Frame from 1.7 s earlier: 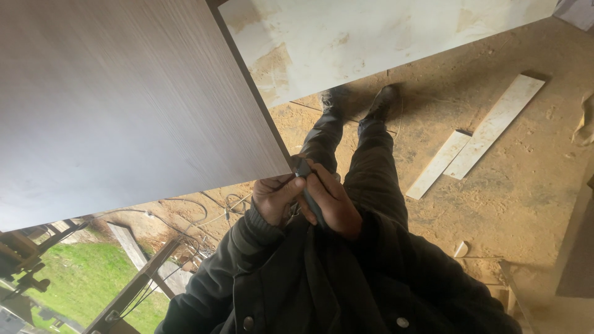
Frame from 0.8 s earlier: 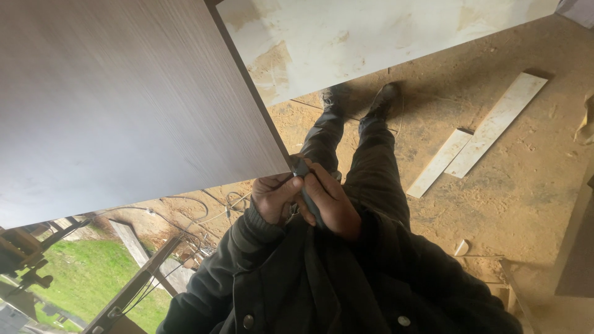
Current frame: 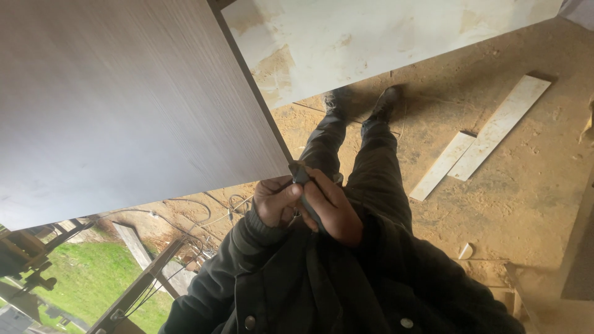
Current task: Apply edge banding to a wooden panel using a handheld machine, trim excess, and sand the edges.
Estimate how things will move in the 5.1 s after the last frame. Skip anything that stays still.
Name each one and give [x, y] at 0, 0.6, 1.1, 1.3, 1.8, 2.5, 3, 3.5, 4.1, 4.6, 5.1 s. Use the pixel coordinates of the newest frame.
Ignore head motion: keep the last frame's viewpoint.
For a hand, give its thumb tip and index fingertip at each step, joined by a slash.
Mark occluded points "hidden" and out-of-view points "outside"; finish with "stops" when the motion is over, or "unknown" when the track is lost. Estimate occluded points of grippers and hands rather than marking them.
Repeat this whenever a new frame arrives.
gray metal utility knife: [307, 193] [320, 190] [312, 190] [310, 191] [311, 192] [311, 197] [312, 198] [309, 207] [328, 182] [336, 192] [325, 197]
left hand: [297, 182]/[305, 164] [277, 175]/[298, 159] [269, 166]/[304, 153] [270, 168]/[307, 157] [271, 166]/[305, 156] [271, 164]/[306, 158] [272, 166]/[310, 160] [274, 163]/[313, 160] [306, 187]/[310, 163] [296, 175]/[306, 159] [309, 188]/[319, 161]
right hand: [308, 180]/[293, 169] [323, 175]/[306, 168] [313, 170]/[298, 160] [312, 171]/[298, 163] [312, 172]/[297, 163] [312, 174]/[297, 165] [312, 173]/[298, 165] [308, 185]/[296, 182] [329, 171]/[320, 177] [319, 186]/[326, 185] [329, 188]/[322, 173]

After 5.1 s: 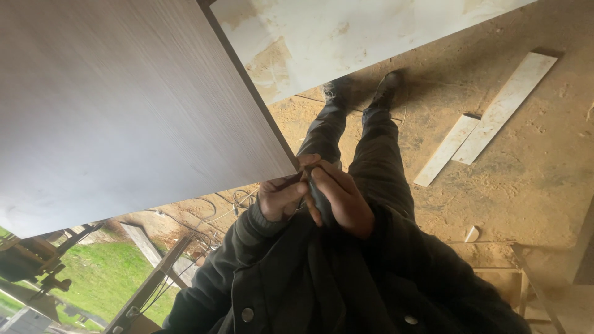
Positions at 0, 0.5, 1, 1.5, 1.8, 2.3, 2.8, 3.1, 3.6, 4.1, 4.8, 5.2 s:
gray metal utility knife: [318, 195] [316, 200] [315, 203] [313, 202] [313, 203] [313, 203] [312, 202] [315, 203] [310, 208] [339, 178] [348, 187] [351, 194]
left hand: [301, 187]/[309, 159] [304, 189]/[312, 162] [304, 192]/[311, 167] [302, 192]/[309, 169] [303, 193]/[310, 167] [304, 193]/[311, 164] [303, 194]/[310, 164] [304, 196]/[310, 167] [292, 192]/[308, 163] [311, 184]/[321, 167] [284, 159]/[284, 158] [225, 145]/[207, 141]
right hand: [322, 186]/[315, 172] [313, 187]/[309, 174] [313, 188]/[305, 174] [309, 192]/[305, 179] [312, 192]/[309, 177] [312, 191]/[308, 178] [312, 187]/[304, 176] [314, 183]/[306, 182] [309, 200]/[310, 185] [326, 165]/[326, 170] [333, 163]/[337, 164] [345, 158]/[345, 163]

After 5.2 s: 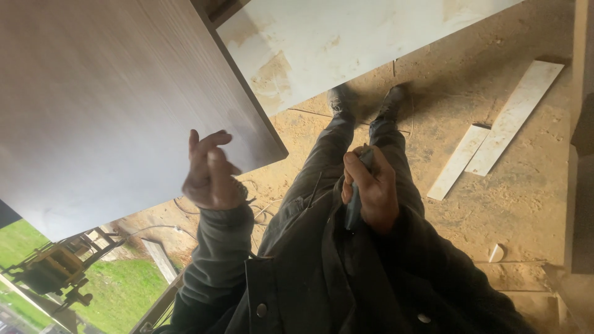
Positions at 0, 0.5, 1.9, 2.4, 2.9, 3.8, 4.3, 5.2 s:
gray metal utility knife: [357, 187] [347, 172] hidden hidden hidden outside stops
dark folded sandpaper: hidden outside outside outside outside outside outside [358, 193]
left hand: [234, 150]/[216, 147] [268, 151]/[271, 151] [311, 132]/[264, 107] [220, 183]/[199, 201] [228, 174]/[237, 164] [228, 196]/[245, 189] [286, 208]/[309, 197] [351, 188]/[359, 181]
right hand: [350, 158]/[350, 163] [339, 176]/[334, 153] unknown

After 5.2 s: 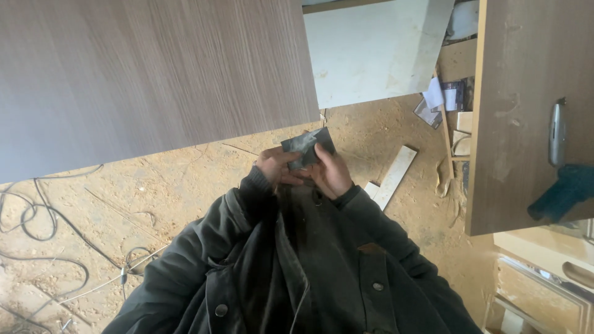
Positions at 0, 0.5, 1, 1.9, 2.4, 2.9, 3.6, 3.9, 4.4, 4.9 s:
dark folded sandpaper: [307, 148] [307, 141] [244, 145] [228, 150] [324, 133] [190, 161] [129, 176] [201, 154] [166, 161] outside
left hand: [295, 151]/[298, 153] [288, 143]/[289, 140] [232, 152]/[233, 145] [216, 168]/[223, 138] [300, 154]/[313, 127] [177, 182]/[191, 152] [131, 194]/[133, 164] [190, 168]/[199, 143] [154, 174]/[167, 148] [5, 200]/[5, 174]
right hand: [320, 145]/[304, 136] [319, 139]/[307, 129] [259, 142]/[248, 138] [252, 146]/[243, 139] [338, 135]/[330, 126] [217, 157]/[210, 150] [161, 169]/[153, 163] [223, 152]/[216, 145] [194, 158]/[187, 150] [16, 183]/[3, 178]

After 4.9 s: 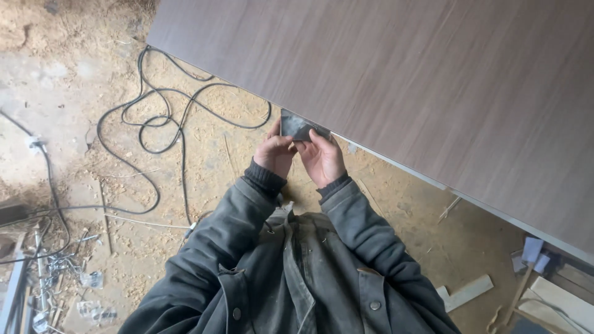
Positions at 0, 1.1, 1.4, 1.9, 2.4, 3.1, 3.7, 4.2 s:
dark folded sandpaper: [303, 127] [305, 136] [234, 126] [221, 113] [301, 126] [243, 107] [220, 95] [388, 163]
left hand: [285, 139]/[289, 114] [290, 149]/[298, 126] [224, 141]/[228, 114] [215, 123]/[216, 103] [292, 131]/[297, 111] [235, 118]/[240, 96] [223, 115]/[227, 106] [378, 174]/[383, 156]
right hand: [314, 131]/[308, 121] [312, 142]/[305, 133] [242, 131]/[236, 123] [230, 117]/[225, 112] [310, 130]/[304, 124] [250, 110]/[246, 101] [230, 101]/[221, 97] [399, 169]/[393, 159]

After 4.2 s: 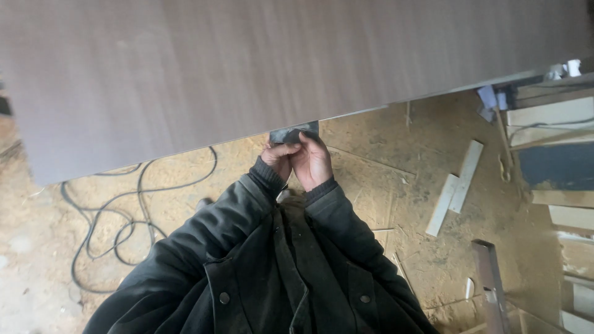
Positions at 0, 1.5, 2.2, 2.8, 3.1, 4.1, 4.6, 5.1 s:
dark folded sandpaper: [294, 134] [428, 118] [587, 78] outside outside hidden hidden hidden
large gray-brown woodgrain panel: [265, 60] [265, 60] [265, 60] [265, 60] [265, 60] outside [242, 13] [263, 22]
left hand: [296, 148]/[291, 130] [415, 133]/[421, 122] [447, 101]/[425, 104] [420, 64]/[411, 70] [416, 73]/[411, 75] [296, 136]/[296, 136] [237, 171]/[223, 180] [209, 165]/[181, 205]
right hand: [305, 133]/[296, 128] [445, 115]/[438, 113] [589, 88]/[593, 76] outside [568, 60]/[582, 37] unknown

